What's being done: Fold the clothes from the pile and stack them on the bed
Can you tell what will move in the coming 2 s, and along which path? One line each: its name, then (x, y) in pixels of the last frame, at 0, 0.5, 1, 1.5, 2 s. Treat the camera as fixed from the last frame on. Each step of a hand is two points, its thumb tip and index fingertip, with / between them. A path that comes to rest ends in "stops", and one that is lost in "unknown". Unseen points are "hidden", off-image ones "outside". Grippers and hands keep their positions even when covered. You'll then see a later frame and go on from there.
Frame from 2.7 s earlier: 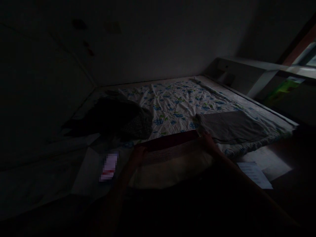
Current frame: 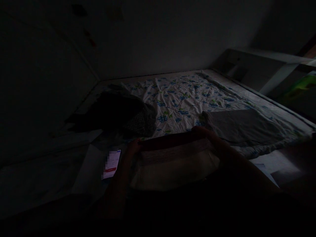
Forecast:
left hand: (141, 146)/(142, 142) (140, 147)/(140, 145) (150, 143)/(152, 137) (148, 142)/(150, 139) (147, 140)/(147, 138)
right hand: (192, 135)/(193, 135) (202, 130)/(199, 130) (190, 133)/(189, 131) (183, 134)/(181, 133) (198, 130)/(196, 130)

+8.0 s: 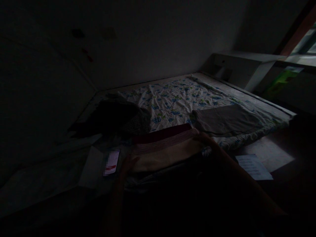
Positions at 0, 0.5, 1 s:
left hand: (140, 156)/(133, 153) (134, 156)/(129, 149) (132, 157)/(132, 153)

